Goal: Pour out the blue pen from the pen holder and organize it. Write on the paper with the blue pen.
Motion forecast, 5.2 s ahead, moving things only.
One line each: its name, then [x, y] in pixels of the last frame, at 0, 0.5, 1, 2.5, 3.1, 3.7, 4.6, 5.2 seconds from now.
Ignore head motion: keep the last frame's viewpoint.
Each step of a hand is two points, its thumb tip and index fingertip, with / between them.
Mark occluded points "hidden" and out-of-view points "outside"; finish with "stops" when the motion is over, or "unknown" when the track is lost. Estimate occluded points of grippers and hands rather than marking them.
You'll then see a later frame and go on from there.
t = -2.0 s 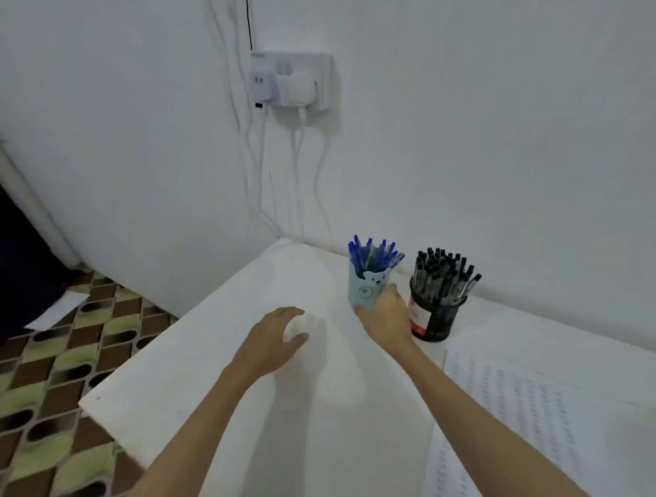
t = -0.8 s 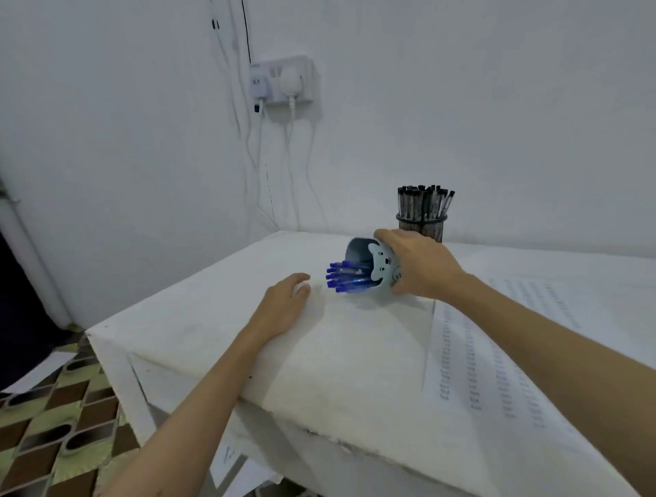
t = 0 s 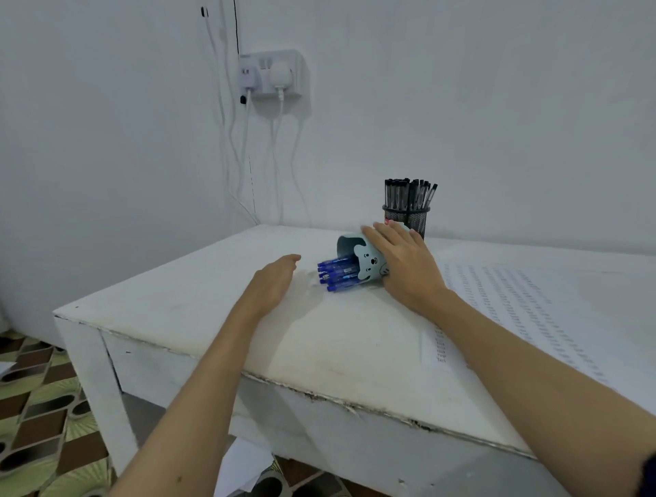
light blue bear pen holder: [364, 256] [367, 255] [377, 239] [351, 208] [334, 221] stops
bunch of blue pens: [339, 274] [333, 279] [327, 283] [327, 271] [311, 274] stops
blue ballpoint pen: hidden hidden hidden [321, 305] [321, 305] [321, 305] [397, 260] [609, 249]
green pen: hidden hidden hidden [349, 272] [336, 281] stops
sheet of paper with writing: [523, 323] [523, 323] [523, 323] [523, 323] [523, 323] [523, 323] [523, 323] [486, 350]
left hand: [287, 259]/[300, 251] [289, 272]/[302, 263] [299, 264]/[307, 259] [349, 273]/[340, 256] [334, 290]/[337, 265] [329, 262]/[335, 258] [317, 215]/[340, 222] [535, 316]/[526, 295]
right hand: [388, 269]/[367, 223] [392, 264]/[369, 220] [393, 247]/[358, 216] [350, 229]/[358, 179] [316, 222]/[348, 200] [348, 222]/[360, 221] [422, 267]/[405, 264] [643, 188]/[624, 252]

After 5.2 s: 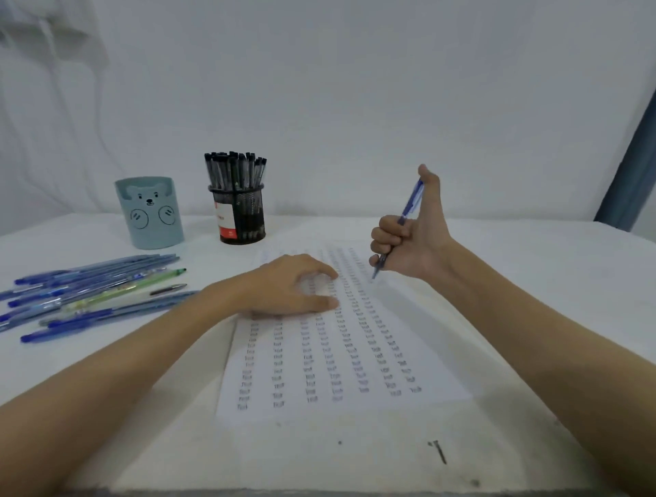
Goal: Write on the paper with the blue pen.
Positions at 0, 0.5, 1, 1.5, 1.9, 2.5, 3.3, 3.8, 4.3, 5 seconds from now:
blue ballpoint pen: [399, 225] [411, 228] [394, 229] [395, 231] [394, 231] [395, 230] [411, 236] [404, 234] [443, 259] [446, 267]
sheet of paper with writing: [323, 330] [370, 348] [364, 348] [360, 348] [362, 349] [364, 349] [364, 347] [366, 341] [364, 341] [341, 343]
left hand: [342, 299]/[344, 274] [370, 307]/[349, 277] [364, 302]/[355, 264] [363, 301]/[354, 265] [363, 302]/[353, 265] [363, 303]/[354, 266] [358, 303]/[352, 268] [361, 303]/[348, 269] [358, 300]/[349, 269] [115, 370]/[137, 348]
right hand: [422, 164]/[411, 227] [407, 175]/[370, 212] [359, 229]/[361, 260] [373, 256]/[387, 258] [372, 253]/[383, 259] [373, 251]/[383, 258] [384, 232]/[399, 231] [386, 223]/[384, 229] [427, 256]/[439, 257] [179, 280]/[172, 288]

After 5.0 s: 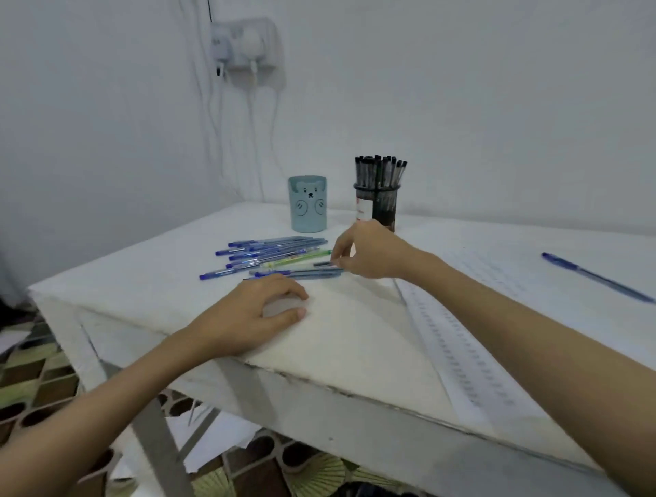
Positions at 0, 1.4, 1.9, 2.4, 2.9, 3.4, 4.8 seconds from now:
blue ballpoint pen: [308, 270] [570, 217] [582, 222] [585, 236] [568, 239] [560, 238] [583, 236]
sheet of paper with writing: [482, 328] [498, 339] [492, 337] [486, 338] [491, 334] [493, 337] [496, 337]
left hand: [307, 309]/[311, 300] [469, 255]/[474, 255] [474, 270]/[482, 260] stops
right hand: [339, 256]/[331, 262] [620, 152]/[577, 223] [592, 159]/[511, 210] [513, 242]/[517, 258] [524, 266]/[546, 266] [523, 261]/[543, 265] [529, 246]/[548, 255]

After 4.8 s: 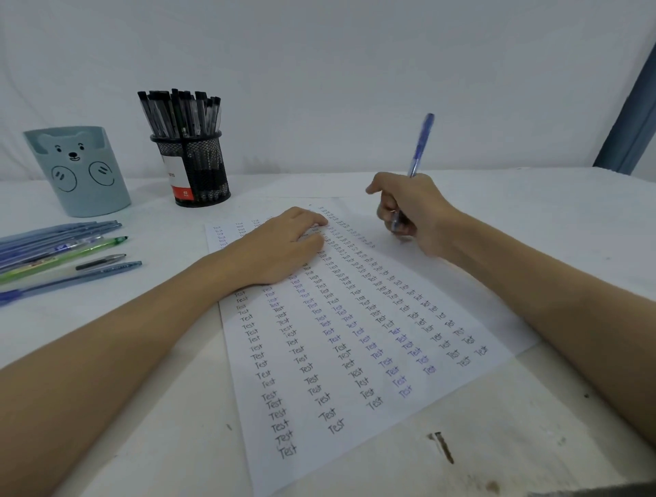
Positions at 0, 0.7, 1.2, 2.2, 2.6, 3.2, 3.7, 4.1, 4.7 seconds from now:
blue ballpoint pen: [413, 170] [409, 182] [410, 191] [456, 224] stops
blue ballpoint pen: [70, 281] [70, 281] [70, 281] [70, 281] [28, 293] [262, 160] [405, 169] [387, 183] [411, 187]
sheet of paper with writing: [340, 313] [342, 313] [341, 313] [200, 372] [200, 372] [200, 372] [350, 313] [335, 313] [335, 309]
left hand: [322, 231]/[331, 217] [323, 233]/[333, 219] [326, 234]/[333, 219] outside/[43, 310] outside [184, 278]/[208, 267] [320, 244]/[329, 233] [247, 229]/[265, 219] [258, 243]/[274, 240]
right hand: [369, 192]/[387, 199] [388, 149]/[382, 175] [386, 167]/[406, 186] [129, 237]/[137, 243] [52, 282]/[52, 278] [227, 67]/[267, 159] [409, 80]/[373, 154] [376, 162]/[336, 198] [367, 185]/[365, 224]

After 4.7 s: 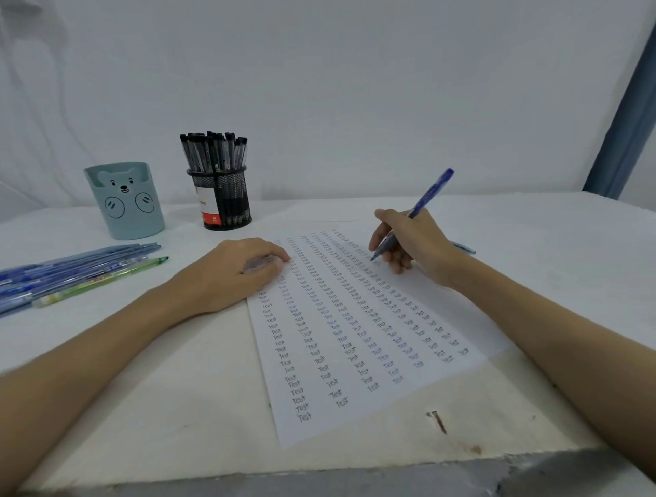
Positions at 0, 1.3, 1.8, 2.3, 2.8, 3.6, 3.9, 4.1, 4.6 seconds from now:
blue ballpoint pen: [412, 214] [404, 209] [403, 208] [405, 208] [416, 216] [413, 224] [409, 242] [422, 255] [414, 252]
white gel pen: [103, 297] [103, 297] [103, 297] [103, 297] [103, 297] [103, 297] [103, 297] [103, 297] [101, 350]
left hand: [283, 262]/[295, 259] [287, 266]/[296, 259] [286, 268]/[296, 261] [286, 268]/[295, 261] [290, 267]/[294, 260] [288, 266]/[295, 259] [287, 264]/[293, 256] [243, 251]/[255, 248] [5, 332]/[45, 326]
right hand: [375, 212]/[373, 246] [384, 239]/[396, 237] [385, 240]/[397, 237] [385, 239]/[397, 236] [403, 199]/[408, 210] [414, 227]/[414, 241] [399, 238]/[403, 240] [380, 222]/[382, 223] [113, 335]/[100, 337]

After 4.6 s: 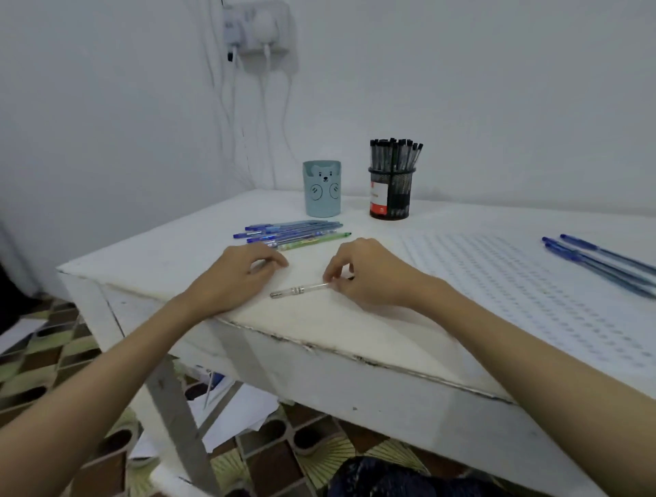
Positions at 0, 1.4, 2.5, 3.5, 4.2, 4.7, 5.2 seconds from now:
white gel pen: [313, 287] [609, 215] [591, 221] [625, 207] hidden hidden hidden
sheet of paper with writing: [523, 292] [514, 309] [514, 310] [511, 311] hidden hidden hidden
left hand: [273, 260]/[289, 262] [517, 268]/[521, 260] [516, 269]/[521, 260] [523, 265]/[530, 257] unknown
right hand: [332, 276]/[321, 276] [556, 219]/[557, 254] [551, 253]/[577, 256] [567, 233]/[589, 248] unknown

